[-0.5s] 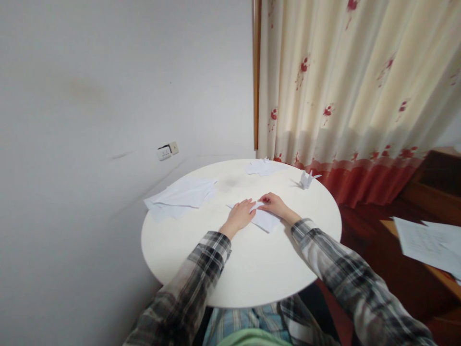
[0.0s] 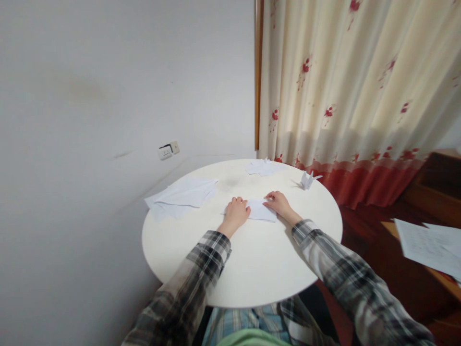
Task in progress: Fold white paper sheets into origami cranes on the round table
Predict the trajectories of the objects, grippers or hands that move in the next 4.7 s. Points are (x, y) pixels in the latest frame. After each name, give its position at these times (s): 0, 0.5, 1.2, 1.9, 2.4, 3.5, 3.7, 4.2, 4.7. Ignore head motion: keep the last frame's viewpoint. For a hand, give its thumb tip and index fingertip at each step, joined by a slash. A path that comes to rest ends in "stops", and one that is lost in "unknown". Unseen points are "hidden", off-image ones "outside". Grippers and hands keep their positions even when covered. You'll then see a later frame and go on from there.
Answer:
left hand: (248, 208)/(249, 205) (252, 209)/(254, 205) (259, 213)/(253, 203) (259, 213)/(253, 203) unknown
right hand: (264, 204)/(266, 198) (268, 201)/(273, 195) (270, 198)/(275, 197) (272, 197)/(276, 197) (271, 198)/(274, 191) (265, 203)/(265, 186) (265, 204)/(263, 188) (267, 206)/(259, 200) (267, 208)/(257, 205)

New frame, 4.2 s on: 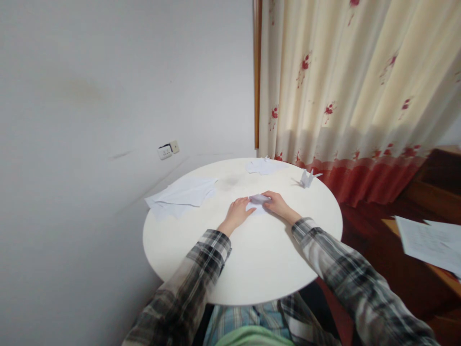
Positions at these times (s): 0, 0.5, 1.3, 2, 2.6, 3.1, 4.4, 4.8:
left hand: (255, 208)/(251, 200) (254, 208)/(252, 198) (255, 209)/(253, 201) (254, 205)/(253, 201) (255, 207)/(253, 200) (254, 208)/(253, 201) (252, 206)/(255, 201) (256, 210)/(261, 205)
right hand: (267, 205)/(259, 198) (267, 207)/(257, 204) (261, 201)/(258, 206) (262, 206)/(259, 207) (262, 206)/(258, 207) (262, 199)/(259, 202) (257, 211)/(254, 204) (259, 204)/(257, 200)

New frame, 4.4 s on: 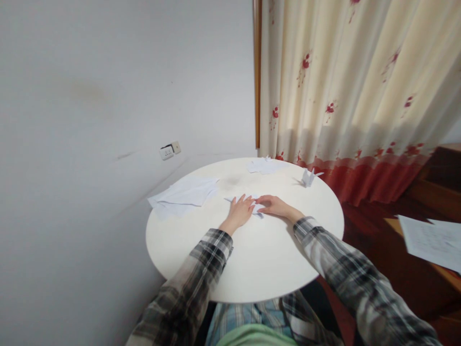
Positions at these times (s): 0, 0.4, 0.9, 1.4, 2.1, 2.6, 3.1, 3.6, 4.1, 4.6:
partly folded white paper sheet: (256, 207) (253, 196) (252, 195) (252, 195) (251, 195) (252, 195) (252, 196) (252, 196) (255, 200) (258, 203)
left hand: (254, 205)/(256, 200) (258, 209)/(262, 204) (259, 210)/(262, 208) (260, 210)/(262, 208) (263, 212)/(263, 210) (265, 211)/(264, 210) (260, 213)/(266, 214) (262, 210)/(267, 208) (257, 206)/(257, 202) (255, 206)/(257, 205)
right hand: (258, 211)/(255, 203) (261, 204)/(259, 199) (262, 203)/(259, 198) (262, 203)/(259, 198) (263, 203)/(260, 198) (263, 203)/(260, 198) (264, 202)/(260, 198) (263, 202)/(259, 198) (264, 200)/(261, 200) (260, 204)/(258, 197)

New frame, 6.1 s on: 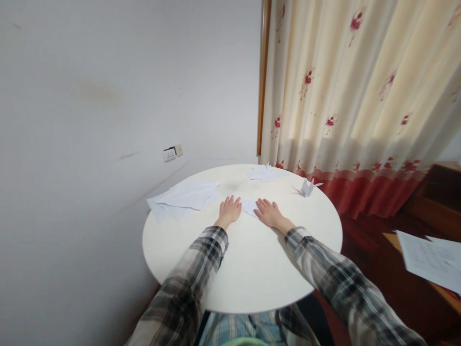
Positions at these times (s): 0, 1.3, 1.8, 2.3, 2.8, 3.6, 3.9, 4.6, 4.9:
left hand: (240, 204)/(239, 198) (242, 210)/(244, 199) (242, 204)/(244, 196) (249, 201)/(245, 192) (253, 205)/(247, 192) (243, 201)/(247, 192) (244, 202)/(247, 192) (241, 207)/(250, 195) (244, 203)/(248, 195)
right hand: (255, 210)/(256, 202) (254, 216)/(256, 201) (260, 211)/(257, 202) (263, 209)/(257, 199) (257, 207)/(252, 194) (259, 197)/(253, 193) (255, 199)/(254, 192) (261, 200)/(256, 195) (260, 199)/(257, 199)

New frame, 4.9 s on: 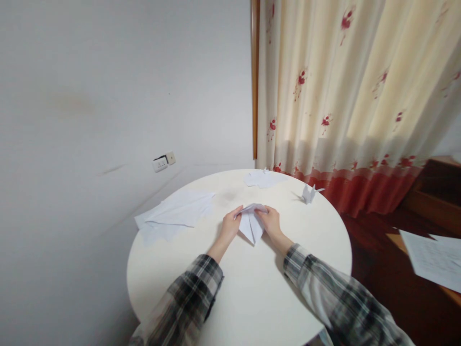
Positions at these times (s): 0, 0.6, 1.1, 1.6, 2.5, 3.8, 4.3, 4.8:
partly folded white paper sheet: (251, 223) (249, 220) (247, 226) (242, 223) (247, 219) (244, 220) (247, 218) (238, 218)
left hand: (240, 216)/(245, 206) (239, 214)/(241, 204) (235, 220)/(243, 212) (234, 219)/(239, 213) (236, 222)/(243, 212) (236, 222)/(242, 215) (232, 223)/(241, 215) (223, 222)/(229, 210)
right hand: (258, 211)/(255, 211) (257, 215)/(253, 212) (258, 217)/(254, 211) (249, 221)/(245, 221) unknown

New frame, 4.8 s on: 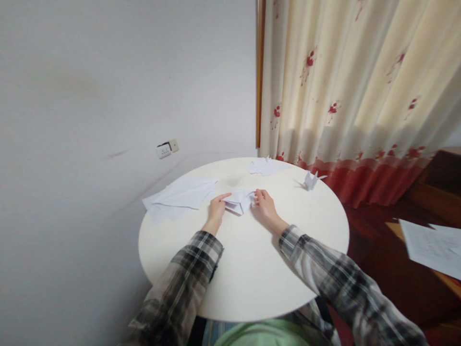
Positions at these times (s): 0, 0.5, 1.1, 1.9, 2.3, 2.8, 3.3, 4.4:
partly folded white paper sheet: (238, 202) (249, 212) (248, 205) (250, 204) (250, 204) (245, 210) (244, 211) (241, 200)
left hand: (224, 206)/(230, 195) (239, 203)/(244, 200) (238, 192)/(245, 195) (248, 205)/(250, 202) (248, 205)/(250, 201) (247, 204)/(245, 200) (241, 194)/(242, 201) (233, 192)/(234, 194)
right hand: (258, 191)/(253, 194) (254, 192)/(249, 200) (256, 197)/(255, 194) (261, 189)/(258, 192) (259, 191)/(259, 196) (250, 202)/(252, 201) (250, 202)/(251, 201) (253, 201)/(254, 201)

